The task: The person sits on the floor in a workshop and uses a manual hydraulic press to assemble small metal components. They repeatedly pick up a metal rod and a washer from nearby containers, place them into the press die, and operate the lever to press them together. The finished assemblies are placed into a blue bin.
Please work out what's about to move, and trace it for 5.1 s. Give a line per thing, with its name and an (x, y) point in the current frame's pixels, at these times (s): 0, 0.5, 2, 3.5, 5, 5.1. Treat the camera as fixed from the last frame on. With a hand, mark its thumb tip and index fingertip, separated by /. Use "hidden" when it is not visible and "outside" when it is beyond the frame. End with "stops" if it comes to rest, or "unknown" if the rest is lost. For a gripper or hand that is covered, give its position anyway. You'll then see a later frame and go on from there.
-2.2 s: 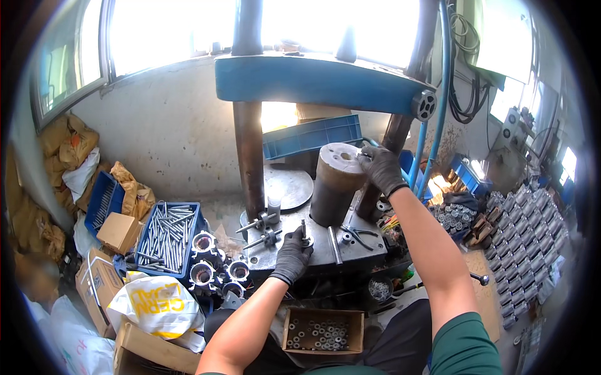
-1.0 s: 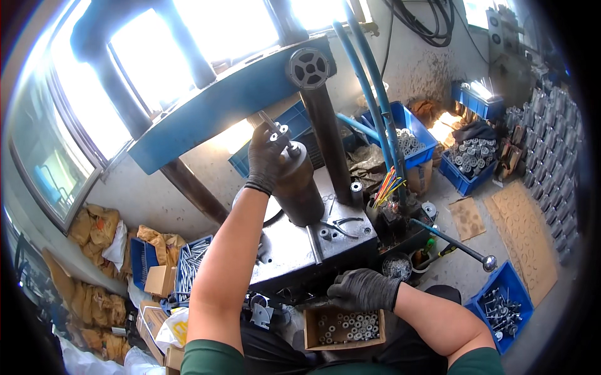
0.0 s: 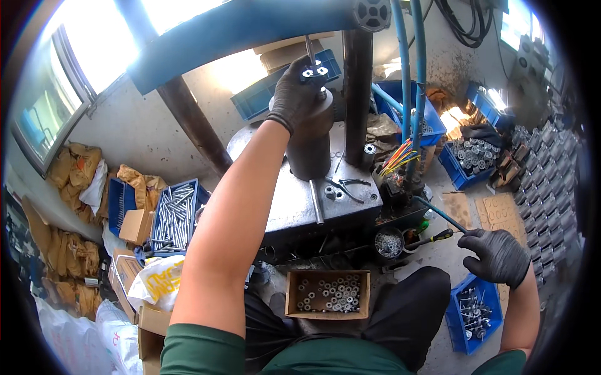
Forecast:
metal shaft with round rotor: (315, 72) (314, 73) (317, 70) (317, 72) (423, 309) (447, 295)
blue press lever with ball knob: (449, 218) (443, 236) (447, 234) (452, 219) (464, 227) (464, 227)
small metal bushing: (321, 93) (321, 93) hidden hidden (393, 292) (434, 282)
left hand: (330, 78)/(317, 63) (330, 76)/(314, 59) (332, 76)/(317, 60) (330, 78)/(314, 62) (373, 318)/(393, 299) (366, 300)/(382, 279)
right hand: (468, 263)/(466, 250) (456, 291)/(463, 289) (466, 284)/(463, 278) (489, 219)/(485, 210) (432, 308)/(435, 301) (465, 299)/(459, 298)

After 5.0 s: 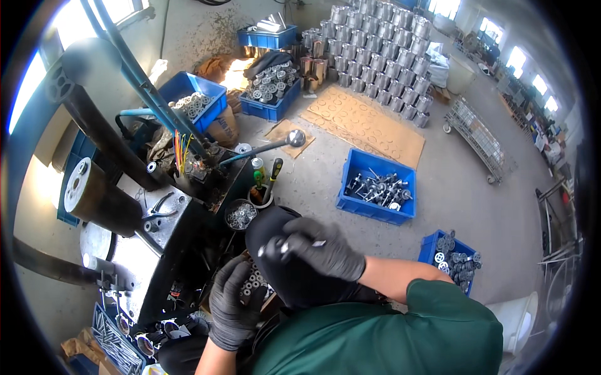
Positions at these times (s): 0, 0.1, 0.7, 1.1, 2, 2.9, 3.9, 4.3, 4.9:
metal shaft with round rotor: (285, 247) (305, 214) hidden hidden hidden hidden hidden hidden hidden
metal shaft with round rotor: hidden hidden (108, 280) (108, 280) (127, 273) (139, 250) (149, 251) (80, 215) (71, 158)
small metal bushing: (266, 251) (289, 214) hidden hidden hidden hidden hidden hidden hidden
left hand: (258, 289)/(246, 266) (237, 282)/(219, 260) (110, 297)/(111, 296) (109, 302)/(109, 296) (107, 276)/(113, 276) (140, 247)/(135, 247) (159, 257)/(141, 246) (89, 217)/(72, 206) (75, 152)/(67, 148)
right hand: (291, 239)/(289, 231) (326, 202)/(321, 205) (348, 163)/(348, 158) (215, 237)/(209, 232) (161, 226)/(159, 219) (95, 170)/(93, 163) (135, 211)/(129, 198) (185, 256)/(182, 247) (190, 275)/(185, 266)

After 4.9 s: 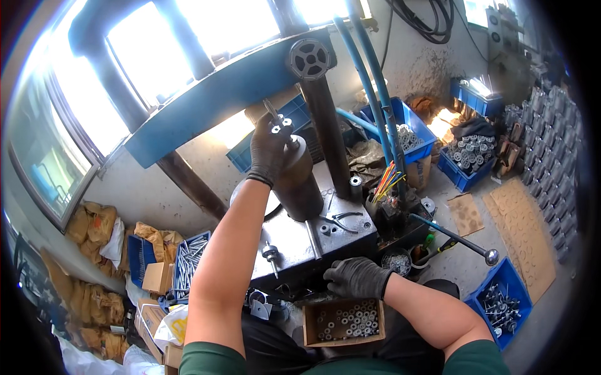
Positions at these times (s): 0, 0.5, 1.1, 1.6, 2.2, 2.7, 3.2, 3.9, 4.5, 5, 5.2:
metal shaft with round rotor: (281, 126) (282, 123) (286, 122) (287, 122) (289, 121) (287, 121) (288, 122) (290, 122) (357, 274) (377, 313) (457, 281)
blue press lever with ball knob: (453, 235) (453, 235) (453, 235) (438, 239) (442, 248) (440, 241) (445, 242) (444, 183) (445, 226) (456, 230) (456, 230)
small metal bushing: (293, 143) (293, 143) (293, 143) (293, 143) (293, 143) (293, 143) (293, 143) hidden hidden (364, 308) (446, 272)
left hand: (290, 125)/(279, 115) (291, 125)/(280, 114) (295, 124)/(282, 112) (297, 125)/(284, 112) (298, 125)/(284, 113) (297, 125)/(284, 115) (299, 126)/(285, 116) (302, 128)/(290, 114) (351, 285)/(351, 258) (347, 321)/(353, 301) (301, 277)/(298, 261)
right hand: (330, 287)/(330, 277) (340, 295)/(340, 288) (436, 260)/(437, 245) (459, 283)/(460, 272) (461, 300)/(467, 294) (463, 288)/(461, 280) (466, 290)/(462, 283) (438, 123)/(439, 118) (468, 230)/(464, 225) (402, 310)/(400, 303) (479, 290)/(471, 286)

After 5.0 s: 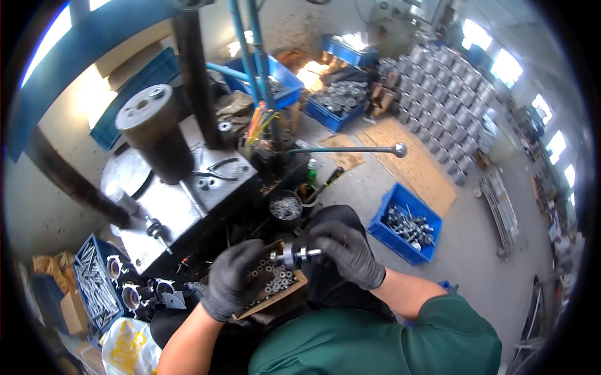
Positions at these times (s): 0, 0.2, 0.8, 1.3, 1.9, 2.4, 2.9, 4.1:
metal shaft with round rotor: (293, 255) (363, 203) (403, 217) hidden hidden hidden hidden hidden
metal shaft with round rotor: (156, 229) (156, 229) (162, 227) (159, 222) (153, 212) (169, 204) (157, 209) (149, 76)
small metal bushing: (275, 257) (348, 196) hidden hidden hidden hidden hidden hidden
left hand: (267, 273)/(263, 247) (197, 242)/(188, 223) (170, 224)/(160, 206) (170, 226)/(168, 220) (138, 200)/(142, 201) (167, 203)/(163, 196) (159, 206)/(155, 203) (159, 76)/(150, 65)
right hand: (320, 241)/(313, 236) (391, 205)/(380, 204) (403, 211)/(404, 208) (295, 199)/(290, 191) (212, 184)/(215, 178) (168, 91)/(169, 83) (203, 154)/(198, 137) (242, 259)/(239, 255)

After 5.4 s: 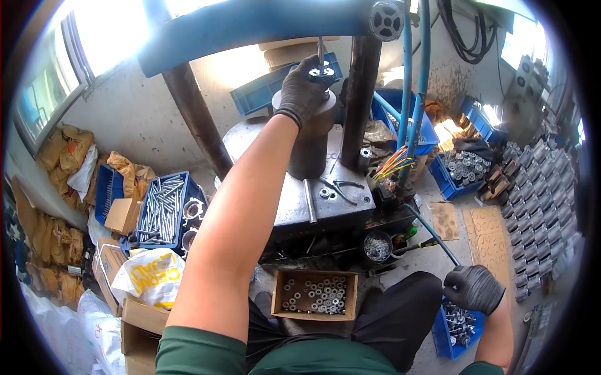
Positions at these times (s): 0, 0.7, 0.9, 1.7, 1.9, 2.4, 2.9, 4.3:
metal shaft with round rotor: (321, 72) (321, 72) (321, 71) (322, 73) (321, 74) (323, 74) (322, 74) (441, 321)
blue press lever with ball knob: (436, 238) (436, 238) (436, 233) (437, 235) (437, 237) (452, 207) (445, 178) (435, 225)
left hand: (332, 77)/(319, 60) (335, 78)/(324, 62) (334, 78)/(323, 63) (335, 77)/(323, 64) (333, 77)/(322, 64) (336, 79)/(324, 65) (330, 87)/(322, 62) (278, 260)/(276, 241)
right hand: (447, 290)/(451, 286) (449, 288)/(450, 282) (452, 278)/(451, 271) (452, 281)/(450, 274) (452, 287)/(448, 281) (490, 179)/(491, 172) (461, 116)/(466, 117) (449, 318)/(446, 319)

